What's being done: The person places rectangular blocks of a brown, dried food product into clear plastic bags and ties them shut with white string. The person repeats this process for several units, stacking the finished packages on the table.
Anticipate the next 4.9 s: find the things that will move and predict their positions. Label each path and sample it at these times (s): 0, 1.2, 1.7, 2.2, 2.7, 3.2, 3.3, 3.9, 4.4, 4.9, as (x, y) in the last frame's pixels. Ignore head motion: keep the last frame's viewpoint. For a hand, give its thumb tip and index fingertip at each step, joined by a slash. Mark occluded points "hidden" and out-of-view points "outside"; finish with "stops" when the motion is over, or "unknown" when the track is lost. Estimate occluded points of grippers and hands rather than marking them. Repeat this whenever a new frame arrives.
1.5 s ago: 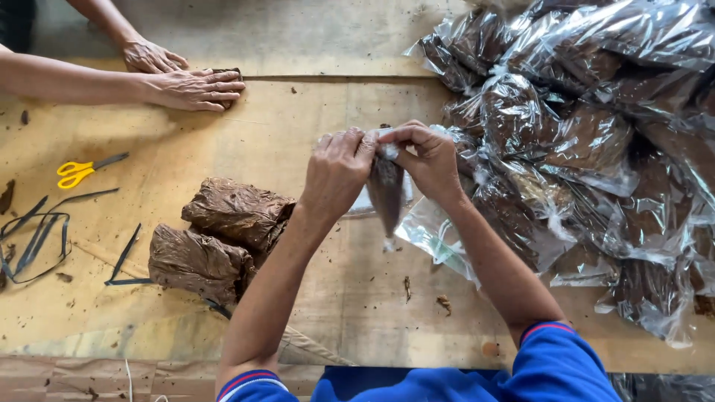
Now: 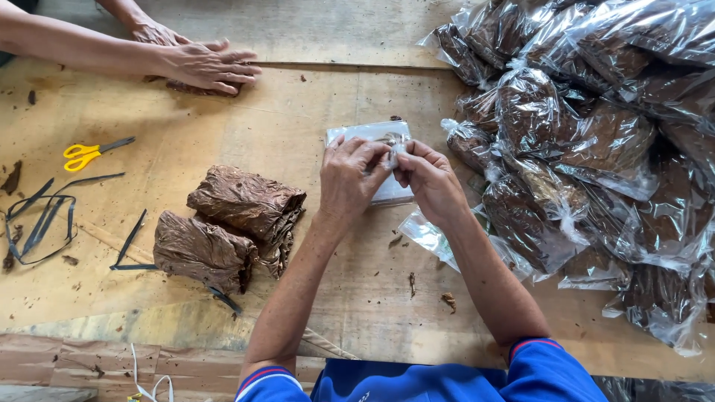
knotted clear bag of brown leaves: (385, 159) (454, 204) (603, 137) (587, 131) (572, 125) (558, 119) stops
single clear plastic bag: hidden hidden hidden hidden hidden hidden hidden hidden (326, 186) (343, 202)
left hand: (391, 159)/(390, 152) (360, 215)/(347, 174) (359, 215)/(361, 204) (325, 204)/(325, 196) (376, 239)/(378, 235) (355, 213)/(320, 181) (354, 212)/(313, 177) (348, 209)/(337, 197) (310, 199)/(307, 195) (327, 207)/(324, 225)
right hand: (401, 157)/(397, 158) (455, 197)/(462, 181) (532, 136)/(573, 100) (459, 149)/(467, 135) (393, 183)/(392, 172) (346, 177)/(353, 170) (319, 185)/(335, 180) (340, 171)/(344, 144) (322, 210)/(309, 173) (338, 172)/(334, 166)

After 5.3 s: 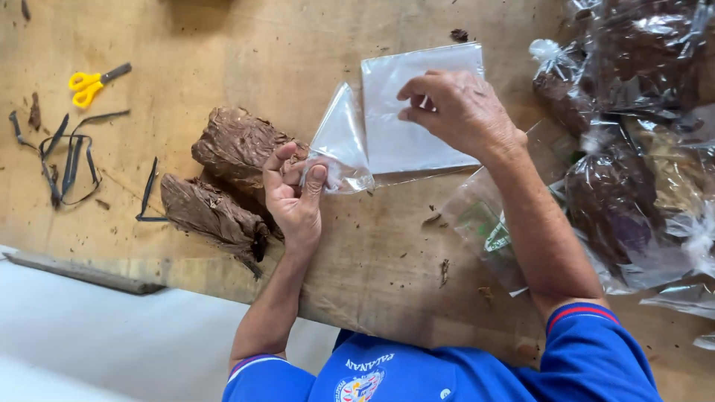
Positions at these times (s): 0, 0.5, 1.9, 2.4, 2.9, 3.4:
single clear plastic bag: (338, 151) (351, 165) (337, 163) (325, 156) (301, 155) (285, 193)
stack of flat clear plastic bags: (422, 109) (422, 109) (422, 109) (427, 113) (501, 99) (501, 74)
left hand: (318, 165)/(288, 146) (322, 174)/(324, 176) (282, 180)/(297, 189) (265, 184)/(278, 191) (165, 200)/(197, 222) (234, 150)/(248, 132)
right hand: (405, 116)/(405, 103) (361, 158)/(358, 138) (411, 109)/(375, 68) (360, 169)/(366, 168) (425, 133)/(436, 130) (329, 196)/(329, 59)

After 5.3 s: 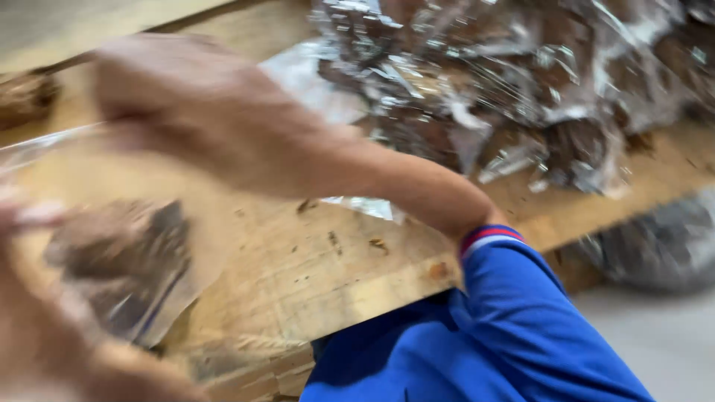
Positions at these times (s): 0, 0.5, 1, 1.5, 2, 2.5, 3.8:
single clear plastic bag: (123, 234) (183, 298) (248, 242) (230, 279) (259, 259) (247, 237) (296, 206)
left hand: outside/(35, 220) (162, 205)/(152, 188) (224, 236)/(225, 231) (310, 314)/(273, 300) (267, 268)/(256, 268) (220, 268)/(230, 264) (382, 254)/(386, 250)
right hand: (104, 132)/(139, 130) (197, 202)/(137, 149) (229, 180)/(278, 186) (278, 238)/(281, 221) (312, 220)/(309, 220) (308, 236)/(320, 226) (283, 156)/(240, 136)

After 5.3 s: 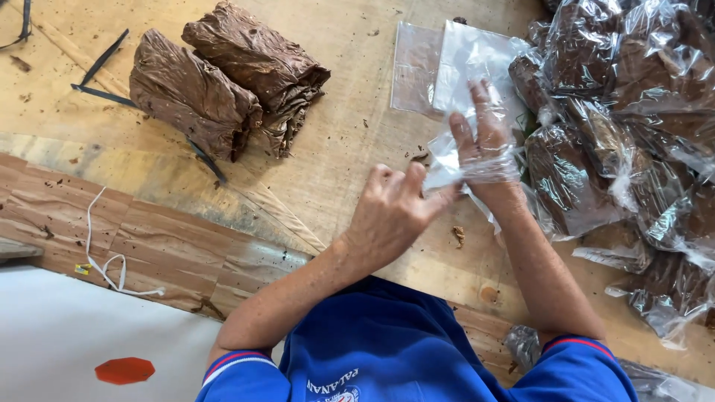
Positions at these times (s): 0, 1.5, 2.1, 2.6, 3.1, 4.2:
single clear plastic bag: (480, 145) (405, 151) (393, 145) (398, 131) (401, 121) (373, 134)
folded block of brown dried leaves: (193, 95) (195, 113) (219, 156) (331, 208) (350, 203) (362, 191)
left hand: (427, 188)/(466, 176) (163, 117)/(164, 83) (148, 165)/(151, 137) (288, 220)/(290, 206) (354, 244)/(311, 205) (352, 237)/(323, 206)
right hand: (454, 113)/(474, 78) (434, 175)/(434, 161) (404, 170)/(397, 151) (408, 188)/(384, 162) (387, 207)/(353, 184) (385, 206)/(391, 174)

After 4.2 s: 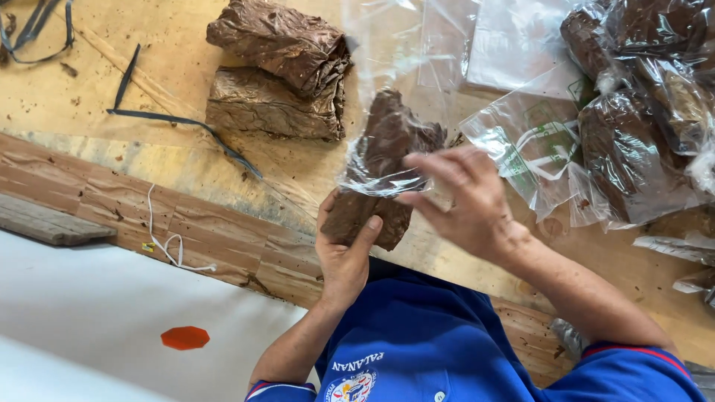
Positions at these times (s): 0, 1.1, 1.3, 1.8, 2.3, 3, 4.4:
single clear plastic bag: (391, 112) (418, 109) (418, 122) (393, 177) (402, 187) (466, 42) (499, 142)
folded block of brown dried leaves: (382, 173) (405, 152) (407, 153) (408, 137) (418, 159) (564, 38) (495, 193)
left hand: (373, 221)/(343, 190) (392, 219)/(382, 187) (403, 219)/(392, 185) (391, 196)/(359, 164) (406, 206)/(382, 175) (411, 204)/(400, 119) (502, 139)/(488, 129)
right hand: (404, 189)/(408, 155) (389, 215)/(384, 213) (387, 247)/(373, 243) (368, 337)/(359, 333) (459, 144)/(477, 139) (625, 35)/outside (524, 128)/(515, 162)

